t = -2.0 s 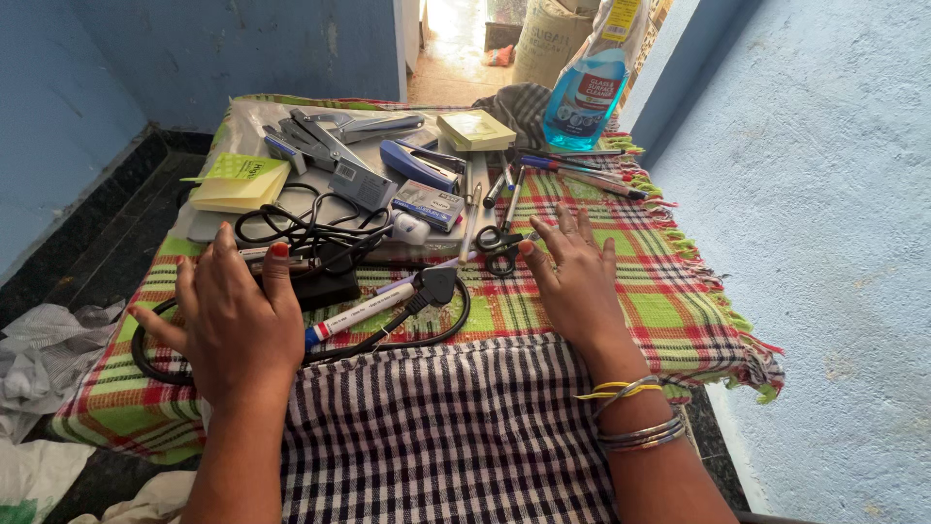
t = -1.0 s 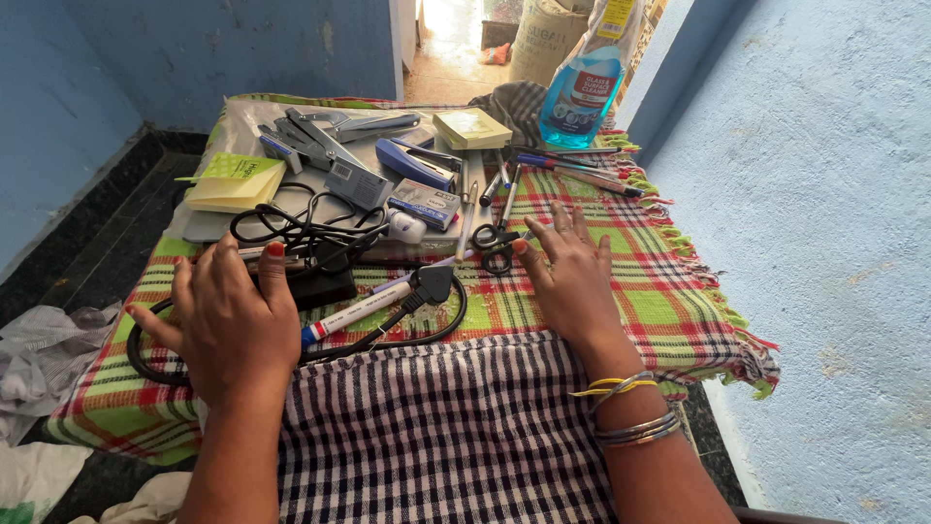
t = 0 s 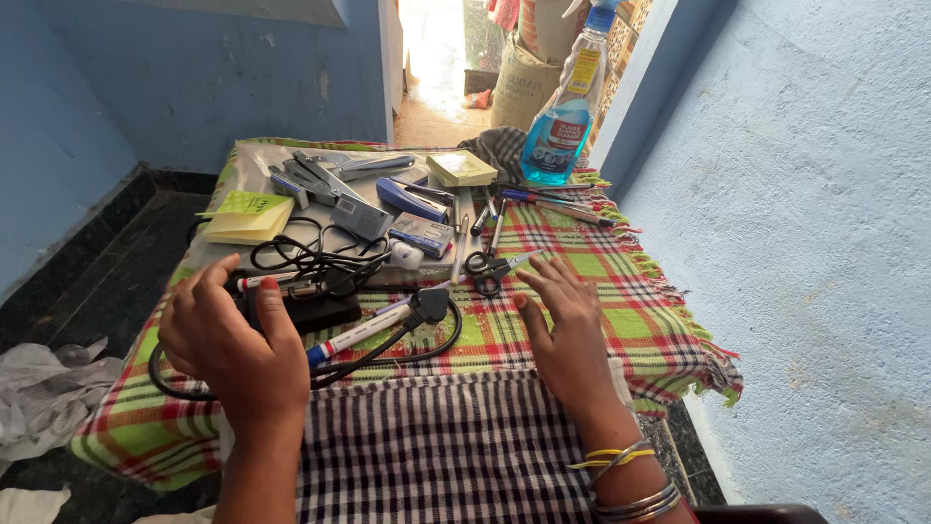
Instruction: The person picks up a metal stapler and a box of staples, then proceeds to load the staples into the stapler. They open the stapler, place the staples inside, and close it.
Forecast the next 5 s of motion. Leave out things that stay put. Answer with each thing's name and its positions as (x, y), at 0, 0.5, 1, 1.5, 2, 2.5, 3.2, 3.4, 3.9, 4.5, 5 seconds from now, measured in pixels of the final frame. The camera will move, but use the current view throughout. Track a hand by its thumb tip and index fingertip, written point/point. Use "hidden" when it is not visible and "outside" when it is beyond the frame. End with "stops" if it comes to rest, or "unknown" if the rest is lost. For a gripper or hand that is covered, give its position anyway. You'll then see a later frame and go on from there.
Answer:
white marker with blue cap: (359, 333) (359, 333) (359, 333) (359, 333) (359, 333) (367, 328) (353, 335) (363, 307) (405, 304) (408, 298) (411, 319)
black power adapter with cord: (314, 311) (314, 311) (324, 308) (321, 308) (337, 304) (306, 303) (301, 306) (289, 302) (301, 301) stops
left hand: (267, 288)/(234, 271) (243, 323)/(204, 298) (329, 295)/(306, 265) (306, 282)/(271, 255) (330, 266)/(328, 251) (356, 323)/(348, 297) (354, 339)/(349, 326) (359, 311)/(363, 291) (401, 305)/(403, 299) (368, 308)/(369, 283) (388, 270)/(391, 248)
right hand: (514, 298)/(518, 273) (523, 295)/(530, 266) (411, 301)/(386, 274) (407, 345)/(400, 311) (414, 313)/(407, 276) (413, 351)/(414, 307) (399, 341)/(392, 304) (398, 322)/(420, 257) (454, 276)/(454, 267) (467, 287)/(464, 274) (474, 284)/(463, 274)

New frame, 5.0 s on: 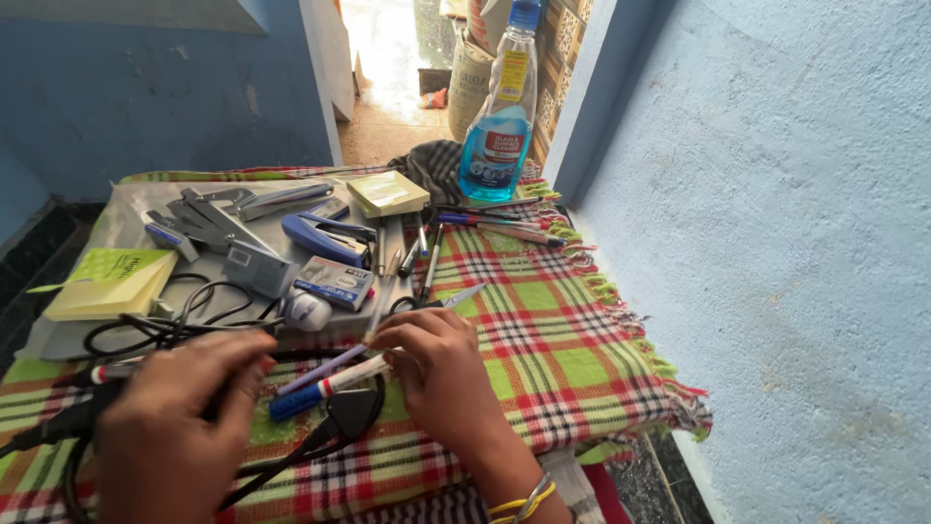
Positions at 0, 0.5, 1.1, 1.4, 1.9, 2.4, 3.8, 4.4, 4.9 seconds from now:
blue Kangaro staple box: (259, 271) (259, 271) (274, 260) (232, 228) (358, 311) (355, 328) (389, 309) (426, 332) (470, 364)
yellow sticky note pad with green label: (112, 284) (112, 284) (112, 284) (112, 284) (112, 284) (112, 284) outside (187, 370) (335, 445)
left hand: (263, 359)/(262, 330) (303, 297)/(257, 223) (300, 277)/(244, 245) (285, 237)/(245, 217) (338, 348)/(342, 285) (90, 293)/(73, 277) outside (150, 384)/(159, 354) (339, 437)/(294, 381)
right hand: (390, 357)/(374, 347) (378, 334)/(377, 297) (381, 334)/(380, 302) (390, 321)/(389, 292) (365, 353)/(373, 288) (345, 377)/(362, 324) (363, 355)/(388, 299) (450, 328)/(448, 313) (451, 433)/(475, 320)

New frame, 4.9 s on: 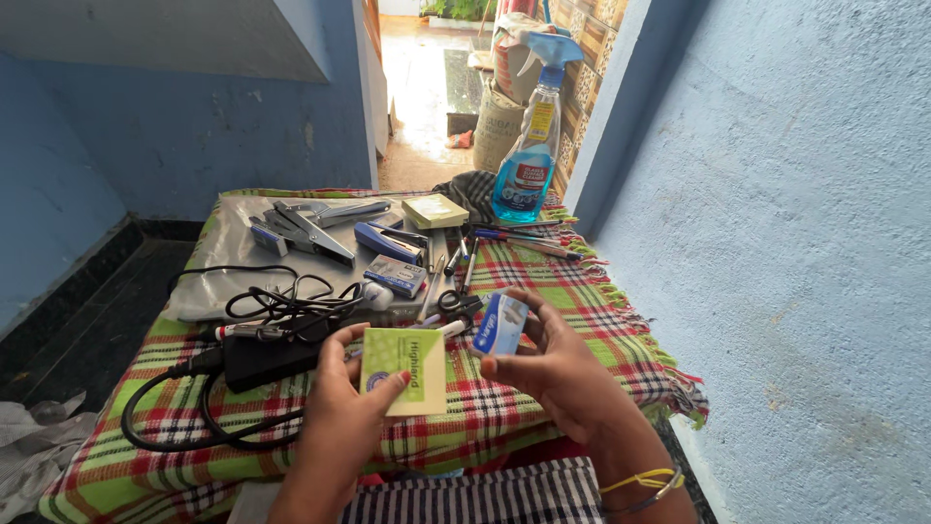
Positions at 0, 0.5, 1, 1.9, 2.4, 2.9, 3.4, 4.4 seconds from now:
blue Kangaro staple box: (500, 325) (495, 332) (515, 316) (487, 371) (506, 369) (524, 367) (499, 364) (603, 301)
yellow sticky note pad with green label: (403, 371) (406, 353) (502, 354) (488, 334) (488, 334) (488, 334) (488, 334) (512, 340)
left hand: (406, 366)/(373, 329) (408, 358)/(369, 302) (482, 349)/(484, 319) (489, 392)/(470, 351) (490, 397)/(475, 356) (489, 399)/(475, 356) (483, 389)/(472, 345) (508, 343)/(505, 323)
right hand: (488, 357)/(505, 293) (493, 365)/(504, 292) (528, 346)/(512, 302) (520, 352)/(508, 348) (542, 345)/(529, 343) (568, 345)/(554, 339) (536, 344)/(522, 342) (629, 298)/(610, 300)

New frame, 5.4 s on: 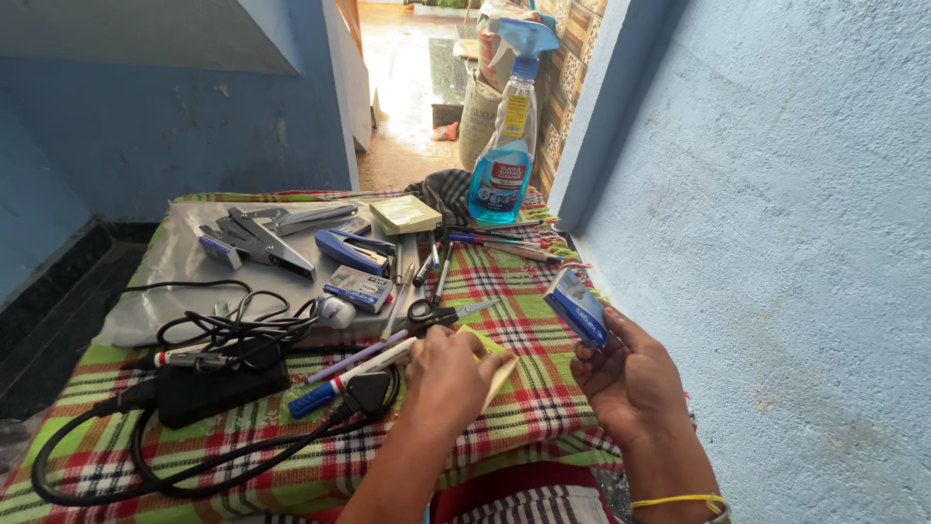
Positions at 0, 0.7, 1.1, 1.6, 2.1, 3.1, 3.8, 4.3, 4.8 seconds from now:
blue Kangaro staple box: (577, 307) (570, 301) (684, 318) (740, 439) (774, 514) outside outside outside outside
yellow sticky note pad with green label: (490, 362) (491, 374) (565, 357) (778, 403) (753, 468) outside stops
left hand: (506, 361)/(481, 360) (478, 372)/(471, 333) (588, 374)/(550, 304) (810, 422)/(736, 351) (757, 456)/(713, 407) (707, 422)/(693, 401) (721, 415)/(714, 393) (758, 433)/(750, 404) (867, 439)/(871, 424)
right hand: (613, 311)/(591, 303) (608, 304)/(583, 296) (716, 336)/(686, 314) (852, 390)/(780, 390) (773, 479)/(753, 478) outside outside outside (761, 411)/(739, 402)

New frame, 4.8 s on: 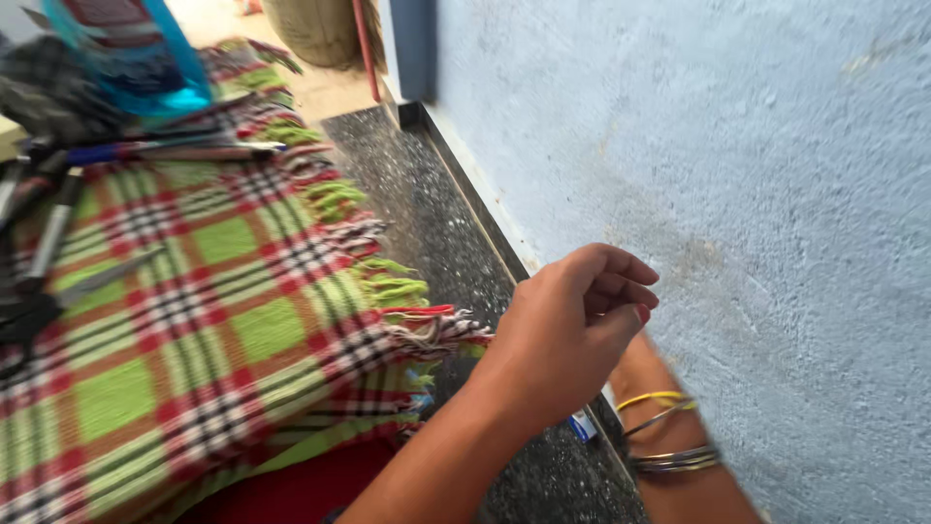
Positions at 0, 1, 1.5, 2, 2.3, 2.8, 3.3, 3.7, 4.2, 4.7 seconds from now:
blue glass cleaner spray bottle: outside outside outside outside outside outside outside (439, 78) (491, 213) (574, 196)
left hand: (633, 308)/(643, 281) outside (38, 142)/outside (129, 19)/outside outside outside outside (467, 134)/(440, 25) (494, 257)/(496, 200) (497, 267)/(483, 220)
right hand: (577, 273)/(554, 270) outside (190, 164)/(175, 155) (144, 174)/(119, 147) (159, 164)/(140, 140) (197, 154)/(188, 125) (331, 101)/(334, 59) (467, 21)/outside (508, 154)/(537, 132) (645, 102)/(673, 88)

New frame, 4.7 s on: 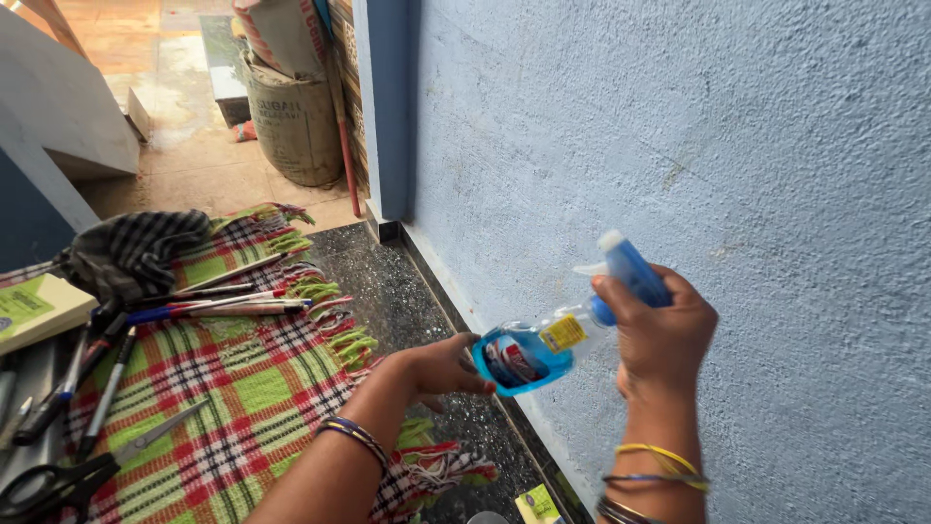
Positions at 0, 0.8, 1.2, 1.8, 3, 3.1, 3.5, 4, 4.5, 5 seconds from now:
blue glass cleaner spray bottle: (553, 338) (577, 288) (600, 307) (598, 308) (582, 299) (586, 299) (587, 294) (549, 282) (506, 320) (499, 353)
left hand: (492, 389)/(474, 341) (464, 299)/(469, 298) (456, 291)/(457, 287) (471, 312)/(480, 282) (444, 285)/(459, 268) (441, 282)/(463, 269) (432, 288)/(461, 269) (460, 302)/(470, 320) (451, 312)/(464, 335) (444, 314)/(456, 339)
right hand: (599, 278)/(617, 267) (563, 255)/(622, 257) (590, 274)/(601, 285) (598, 286)/(591, 282) (581, 271)/(580, 269) (582, 269)/(581, 267) (581, 262)/(579, 263) (558, 244)/(612, 230) (505, 285)/(604, 200) (515, 298)/(563, 283)

